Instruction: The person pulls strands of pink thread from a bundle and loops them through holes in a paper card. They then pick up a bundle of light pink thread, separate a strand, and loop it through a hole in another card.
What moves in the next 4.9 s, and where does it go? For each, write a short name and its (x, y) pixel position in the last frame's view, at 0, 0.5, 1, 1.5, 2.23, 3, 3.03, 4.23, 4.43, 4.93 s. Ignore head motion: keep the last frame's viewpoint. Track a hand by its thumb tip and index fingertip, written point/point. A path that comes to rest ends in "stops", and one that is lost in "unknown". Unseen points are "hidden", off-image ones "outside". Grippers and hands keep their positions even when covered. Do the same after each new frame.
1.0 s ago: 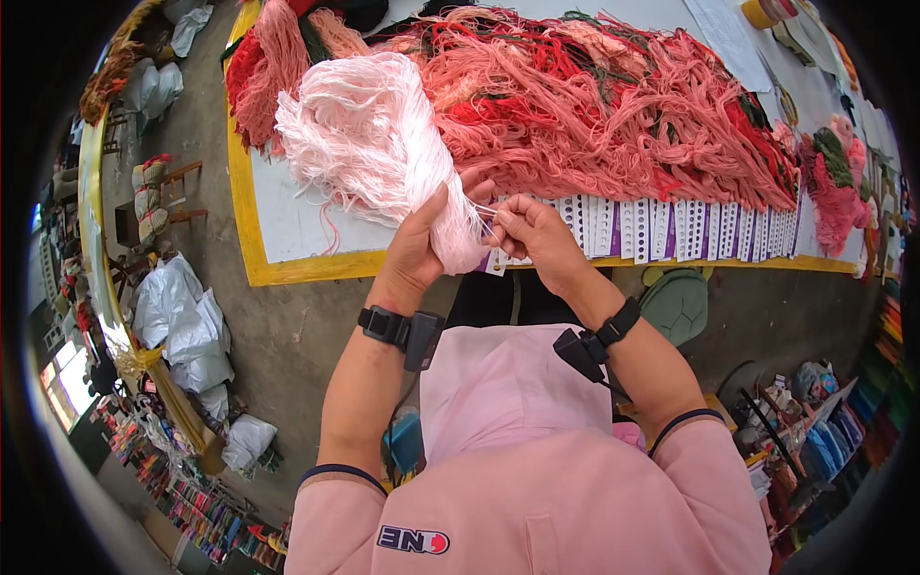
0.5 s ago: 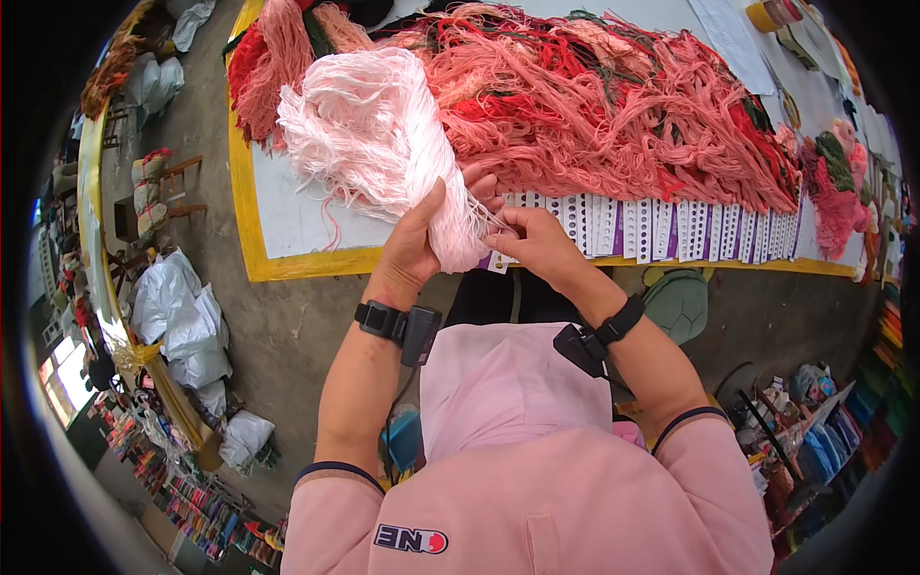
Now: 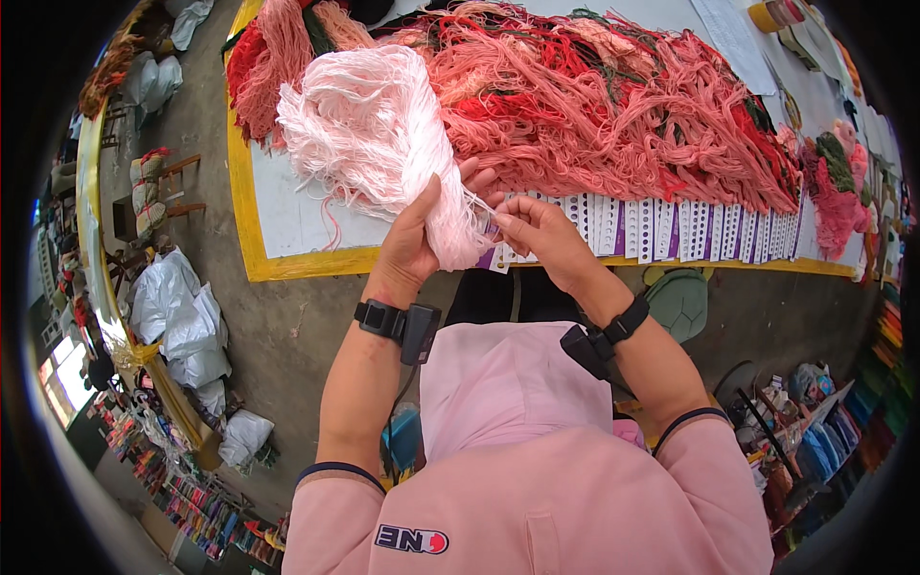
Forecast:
left hand: (434, 173)/(478, 164) (440, 174)/(482, 165) (440, 174)/(483, 166) (436, 174)/(481, 165) (433, 176)/(478, 166) (441, 173)/(483, 164) (441, 173)/(483, 164) (451, 174)/(490, 164) (454, 180)/(483, 167) (487, 211)/(484, 169)
right hand: (497, 220)/(495, 226) (477, 230)/(480, 230) (489, 229)/(486, 232) (487, 233)/(483, 227) (501, 224)/(496, 228) (488, 220)/(483, 219) (486, 221)/(481, 219) (497, 208)/(493, 209) stops

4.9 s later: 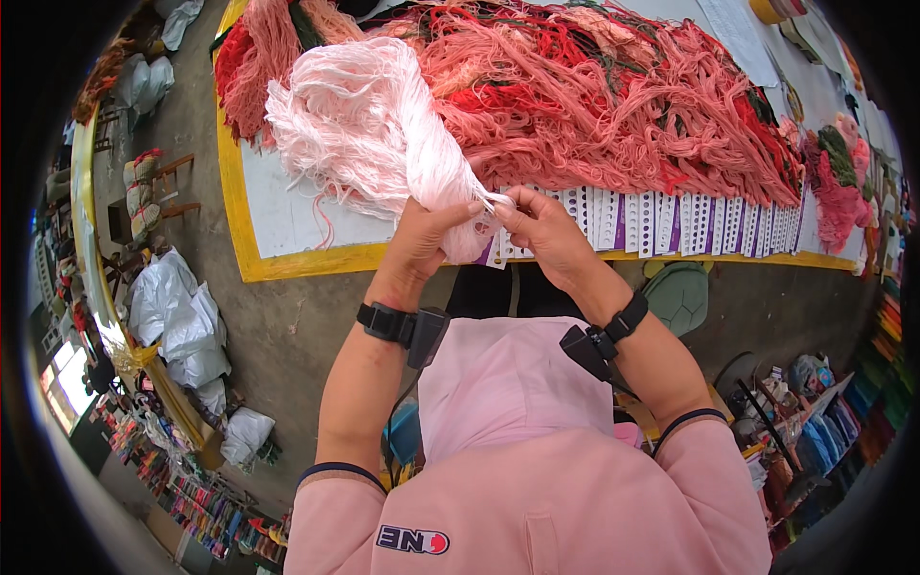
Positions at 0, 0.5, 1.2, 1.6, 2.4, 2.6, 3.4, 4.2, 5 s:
large light pink thread bundle: (368, 132) (368, 133) (290, 156) (231, 176) (359, 168) (358, 172) (359, 171) (364, 166) (370, 173)
thin length of light pink thread: (496, 200) (497, 204) (588, 116) (795, 198) (651, 191) (648, 191) stops
left hand: (482, 207)/(478, 163) (474, 211)/(475, 176) (165, 190)/(164, 198) (151, 182)/(145, 169) (497, 202)/(488, 202) (493, 201)/(493, 198) (478, 197)/(481, 193) (478, 204)/(474, 191) (503, 223)/(500, 198)
right hand: (497, 209)/(496, 213) (508, 206)/(503, 218) (749, 138)/(737, 118) (848, 219)/(847, 206) (518, 198)/(519, 197) (511, 195)/(517, 192) stops

